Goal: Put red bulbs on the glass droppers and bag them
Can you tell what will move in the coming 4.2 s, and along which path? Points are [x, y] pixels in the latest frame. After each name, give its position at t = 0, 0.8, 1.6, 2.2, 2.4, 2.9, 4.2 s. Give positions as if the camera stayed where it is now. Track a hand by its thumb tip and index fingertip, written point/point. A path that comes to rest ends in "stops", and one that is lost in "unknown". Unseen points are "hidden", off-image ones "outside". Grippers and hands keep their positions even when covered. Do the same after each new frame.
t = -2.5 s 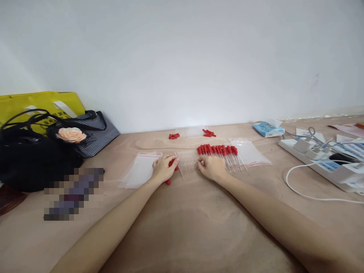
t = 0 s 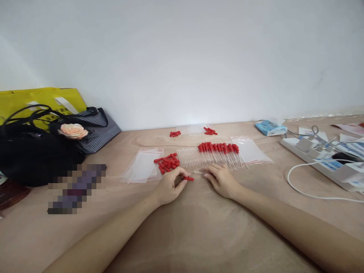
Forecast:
red rubber bulb: [188, 179] [186, 176] [185, 177] [186, 183] [187, 184] [186, 181] [220, 147]
clear glass dropper tube: [202, 173] [201, 176] [198, 178] [198, 181] [197, 183] [197, 179] [223, 156]
left hand: [186, 181]/[188, 179] [188, 178]/[192, 172] [191, 177]/[193, 178] [193, 183]/[193, 186] [194, 185]/[193, 187] [193, 184]/[192, 182] [185, 178]/[186, 174]
right hand: [206, 174]/[202, 174] [205, 178]/[200, 177] [202, 180]/[196, 180] [203, 181]/[197, 182] [200, 182]/[195, 184] [198, 180]/[196, 180] [220, 151]/[218, 148]

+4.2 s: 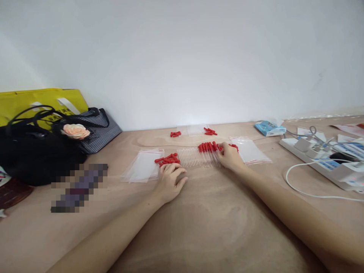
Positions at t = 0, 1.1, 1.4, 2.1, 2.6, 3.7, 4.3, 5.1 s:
red rubber bulb: hidden hidden [166, 163] [185, 180] [186, 178] [188, 178] [190, 183] [187, 181]
left hand: [185, 178]/[187, 173] [171, 165]/[170, 161] [171, 163]/[170, 162] [189, 182]/[191, 179] [188, 179]/[189, 179] [191, 179]/[193, 180] [193, 183]/[195, 184] [191, 183]/[190, 183]
right hand: [220, 151]/[218, 148] [201, 156]/[200, 155] [200, 155]/[201, 154] [207, 180]/[209, 179] [205, 177]/[208, 177] [203, 180]/[199, 180] [203, 182]/[199, 183] [201, 183]/[197, 180]

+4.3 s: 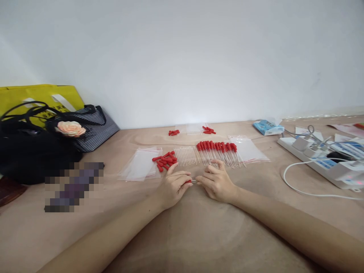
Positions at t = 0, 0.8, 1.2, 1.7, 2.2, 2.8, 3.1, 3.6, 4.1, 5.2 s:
red rubber bulb: [187, 182] [184, 180] [194, 153] [197, 146] stops
clear glass dropper tube: [197, 181] [197, 180] [202, 161] [201, 156] stops
red rubber bulb: hidden hidden hidden hidden hidden [167, 158] [177, 161] [182, 178] [183, 174] [186, 177]
left hand: [190, 182]/[193, 183] [188, 182]/[188, 182] [183, 175]/[182, 165] [183, 176]/[183, 176] [172, 163]/[171, 159] [167, 159]/[170, 159] [176, 163]/[180, 163] [181, 175]/[187, 175] [185, 174]/[183, 176] [188, 177]/[190, 178]
right hand: [200, 181]/[197, 181] [198, 181]/[195, 179] [204, 165]/[203, 165] [199, 154]/[199, 153] [199, 154]/[200, 156] [198, 159]/[201, 160] [206, 177]/[211, 176] [202, 179]/[206, 176] [204, 172]/[207, 173] [201, 178]/[197, 176]

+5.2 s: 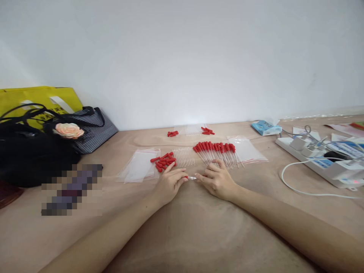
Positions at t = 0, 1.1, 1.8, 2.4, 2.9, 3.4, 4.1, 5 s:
red rubber bulb: [184, 178] [186, 182] [186, 182] [185, 176] [196, 149] stops
clear glass dropper tube: [196, 178] [195, 182] [197, 181] [197, 180] [200, 158] hidden hidden [200, 159]
red rubber bulb: hidden hidden hidden hidden hidden hidden [162, 160] [183, 180]
left hand: [187, 178]/[189, 179] [189, 181]/[190, 184] [189, 182]/[190, 182] [186, 178]/[186, 173] [181, 176]/[182, 169] [181, 176]/[182, 170] [166, 161]/[167, 159] [179, 172]/[183, 176]
right hand: [200, 179]/[196, 178] [197, 182]/[197, 185] [197, 181]/[195, 183] [196, 179]/[196, 183] [199, 156]/[201, 158] [197, 153]/[201, 154] [192, 156]/[197, 156] [205, 182]/[209, 180]

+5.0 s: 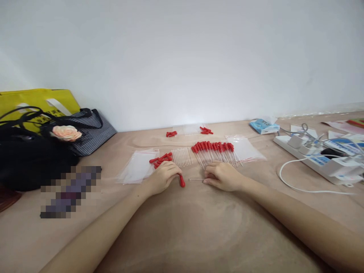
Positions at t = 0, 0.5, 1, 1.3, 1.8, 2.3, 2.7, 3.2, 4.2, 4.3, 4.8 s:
red rubber bulb: [182, 180] [183, 181] [184, 177] [184, 175] [185, 176] [185, 179] [186, 183] [188, 183] [196, 148] [194, 149] [192, 150]
clear glass dropper tube: [198, 180] [198, 180] [199, 172] [198, 174] [197, 176] [196, 179] [196, 182] [196, 184] [203, 155] [201, 157] [198, 158]
left hand: [178, 172]/[182, 176] [191, 183]/[183, 182] [182, 177]/[187, 175] [183, 177]/[189, 174] [184, 178]/[188, 175] [186, 180]/[189, 181] [189, 183]/[190, 185] [191, 184]/[192, 186] [181, 176]/[181, 166] stops
right hand: [205, 182]/[208, 179] [199, 181]/[204, 178] [203, 173]/[202, 172] [202, 176]/[197, 173] [201, 178]/[195, 177] [200, 181]/[194, 180] [200, 182]/[195, 181] [198, 182]/[198, 187] [205, 156]/[204, 157] [203, 155]/[203, 155] [197, 154]/[201, 153]

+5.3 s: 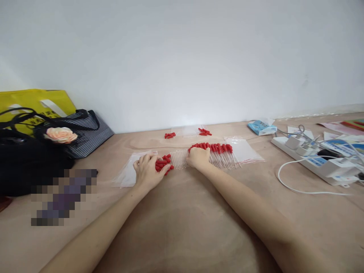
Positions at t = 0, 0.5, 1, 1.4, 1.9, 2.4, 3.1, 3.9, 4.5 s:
red rubber bulb: hidden hidden [167, 157] [166, 157] [178, 175] [179, 180] [180, 176] [182, 175] [183, 182]
clear glass dropper tube: hidden hidden [192, 186] [192, 185] [194, 181] [195, 182] [196, 182] [194, 175] [193, 181]
left hand: [169, 165]/[163, 162] [158, 158]/[160, 156] [166, 158]/[169, 160] [168, 156]/[168, 159] [179, 176]/[184, 172] [179, 186]/[184, 176] [180, 177]/[183, 178] [183, 178]/[186, 178] [187, 182]/[187, 185]
right hand: [189, 156]/[192, 157] [190, 158]/[192, 161] [200, 186]/[203, 185] [197, 187]/[201, 183] [200, 180]/[203, 181] [200, 181]/[197, 180] [200, 179]/[201, 180] [200, 177]/[192, 174] [200, 179]/[195, 181]

